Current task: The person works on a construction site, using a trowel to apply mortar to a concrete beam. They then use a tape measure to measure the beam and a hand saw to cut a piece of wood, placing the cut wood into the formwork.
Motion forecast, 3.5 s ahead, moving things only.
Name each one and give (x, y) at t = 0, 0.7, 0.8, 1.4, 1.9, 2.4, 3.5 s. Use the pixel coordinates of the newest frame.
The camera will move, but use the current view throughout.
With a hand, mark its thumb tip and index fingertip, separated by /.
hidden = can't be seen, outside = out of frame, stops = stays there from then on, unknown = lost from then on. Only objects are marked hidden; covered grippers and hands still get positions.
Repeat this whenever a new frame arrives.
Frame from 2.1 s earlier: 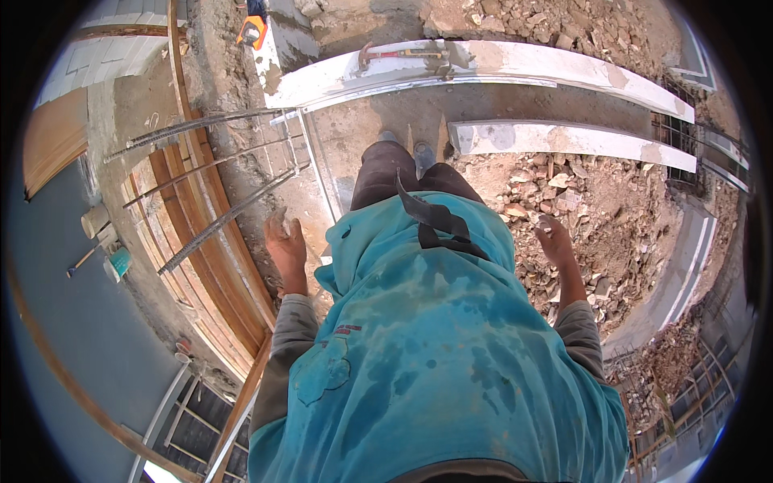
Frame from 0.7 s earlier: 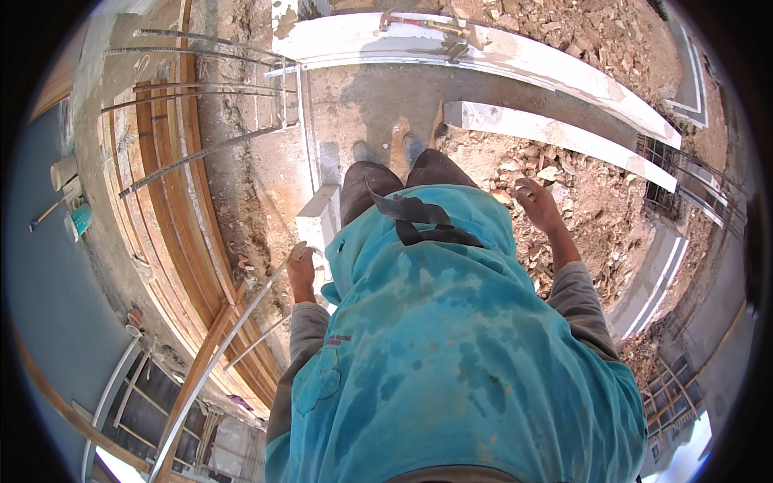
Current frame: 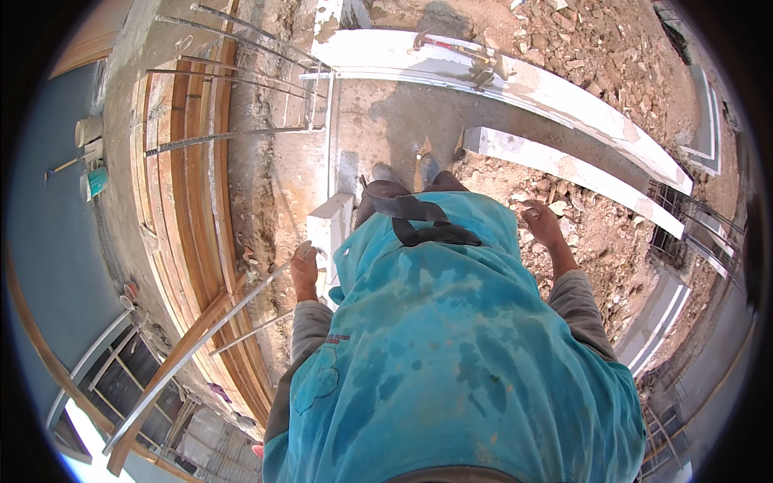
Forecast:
left hand: (312, 249)/(310, 242) (323, 276)/(321, 271) (324, 274)/(321, 269) (337, 271)/(339, 267) (335, 272)/(337, 268) (336, 272)/(337, 267) (329, 259)/(332, 257)
right hand: (526, 213)/(527, 204) (532, 187)/(531, 177) (534, 188)/(532, 177) (535, 210)/(536, 201) (537, 205)/(528, 189) (535, 199)/(530, 185) (533, 197)/(530, 184)

